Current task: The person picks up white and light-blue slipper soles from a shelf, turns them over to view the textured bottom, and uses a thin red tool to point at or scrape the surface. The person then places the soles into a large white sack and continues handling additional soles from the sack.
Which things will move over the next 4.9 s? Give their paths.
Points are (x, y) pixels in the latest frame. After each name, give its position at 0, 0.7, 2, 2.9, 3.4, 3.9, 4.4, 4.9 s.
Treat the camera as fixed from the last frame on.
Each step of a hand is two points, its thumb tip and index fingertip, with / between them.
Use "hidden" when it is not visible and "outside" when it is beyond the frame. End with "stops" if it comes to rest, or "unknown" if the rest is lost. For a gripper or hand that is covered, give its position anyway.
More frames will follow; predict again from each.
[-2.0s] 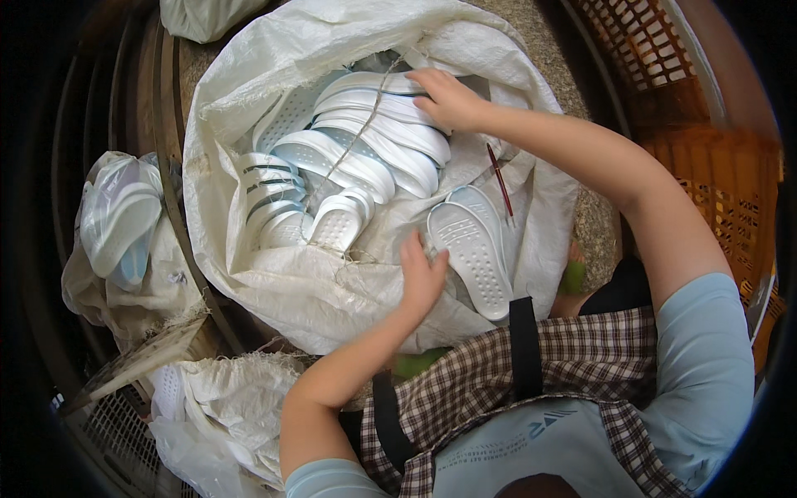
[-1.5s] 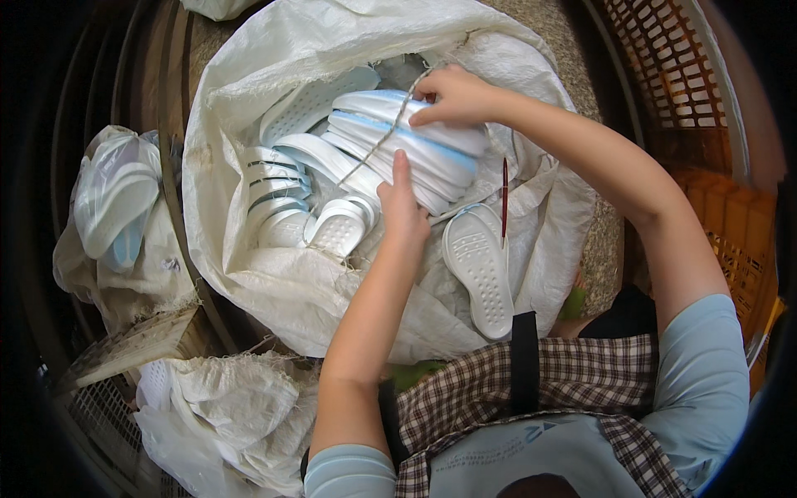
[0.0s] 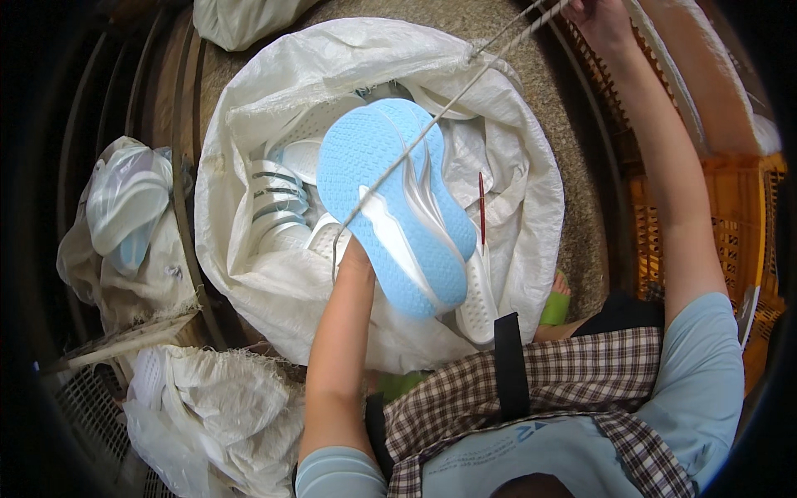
stack of white and light-blue soles: (396, 205) (347, 153) (403, 145) (375, 172) (375, 174) (412, 168) (416, 152) (389, 269)
twisted white string: (430, 124) (465, 250) stops
left hand: (360, 165)/(376, 149) (339, 157)/(363, 140) (354, 175)/(348, 137) (314, 179)/(360, 139) (309, 178)/(352, 138) (320, 170)/(360, 142) (348, 161)/(364, 146) (322, 159)/(339, 129)
right hand: outside (377, 196)/(372, 95) (445, 162)/(419, 116) (477, 346)/(417, 302) (489, 378)/(426, 351) (467, 211)/(422, 162) (463, 179)/(420, 125) (462, 310)/(423, 253)

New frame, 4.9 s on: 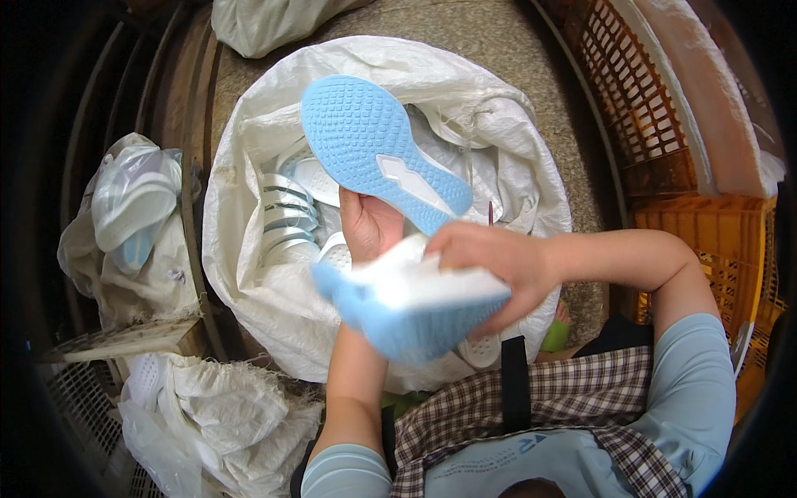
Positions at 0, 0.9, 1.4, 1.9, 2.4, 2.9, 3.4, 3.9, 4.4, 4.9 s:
stack of white and light-blue soles: (405, 293) (433, 356) (488, 275) (475, 257) stops
white and light-blue sole: hidden hidden hidden hidden hidden (409, 73) (436, 98) (435, 94) (383, 226) (483, 173)
left hand: (341, 179)/(359, 150) (363, 185)/(384, 165) (434, 277)/(439, 271) (444, 257)/(449, 242) (352, 52)/(334, 36) (320, 47)/(301, 29) (472, 170)/(460, 149) (463, 151)/(451, 147) (324, 231)/(341, 214) (371, 188)/(342, 169)
right hand: (475, 336)/(443, 280) (508, 385)/(453, 330) (513, 228)/(507, 224) (438, 155)/(422, 142) (461, 60)/(465, 56) (466, 93)/(456, 70) (434, 108)/(448, 93) (455, 84)/(452, 103) (441, 203)/(398, 141) (529, 154)/(458, 183)

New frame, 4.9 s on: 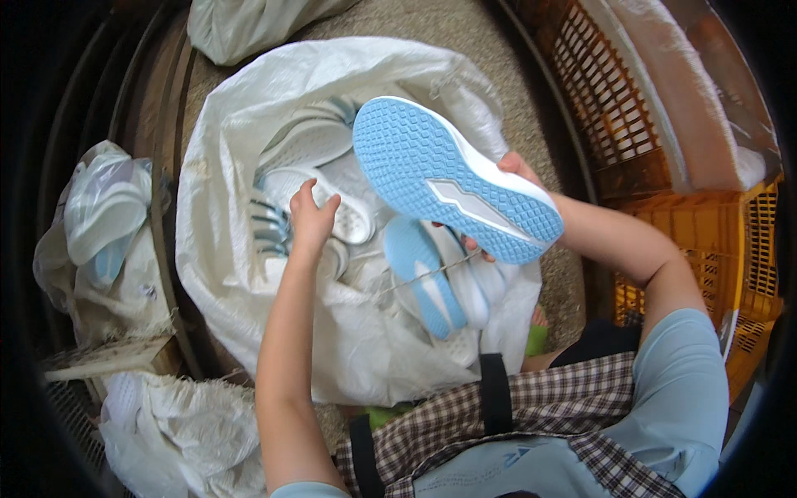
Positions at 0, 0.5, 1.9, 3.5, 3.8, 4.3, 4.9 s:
white and light-blue sole: (455, 181) (459, 176) (480, 147) (403, 270) (412, 304) (430, 319) (424, 286)
white and light-blue sole: (321, 199) (316, 202) (322, 208) (373, 344) (372, 342) (383, 336) (353, 288)
left hand: (340, 199)/(311, 179) (339, 201)/(303, 192) (274, 240)/(325, 190) (368, 360)/(361, 332) (364, 354)/(356, 326) (373, 340)/(362, 314) (285, 303)/(339, 273)
right hand: (502, 160)/(429, 191) (520, 165)/(436, 191) (535, 143)/(456, 147) (433, 288)/(410, 247) (454, 355)/(427, 296) (501, 377)/(469, 351) (460, 307)/(450, 298)

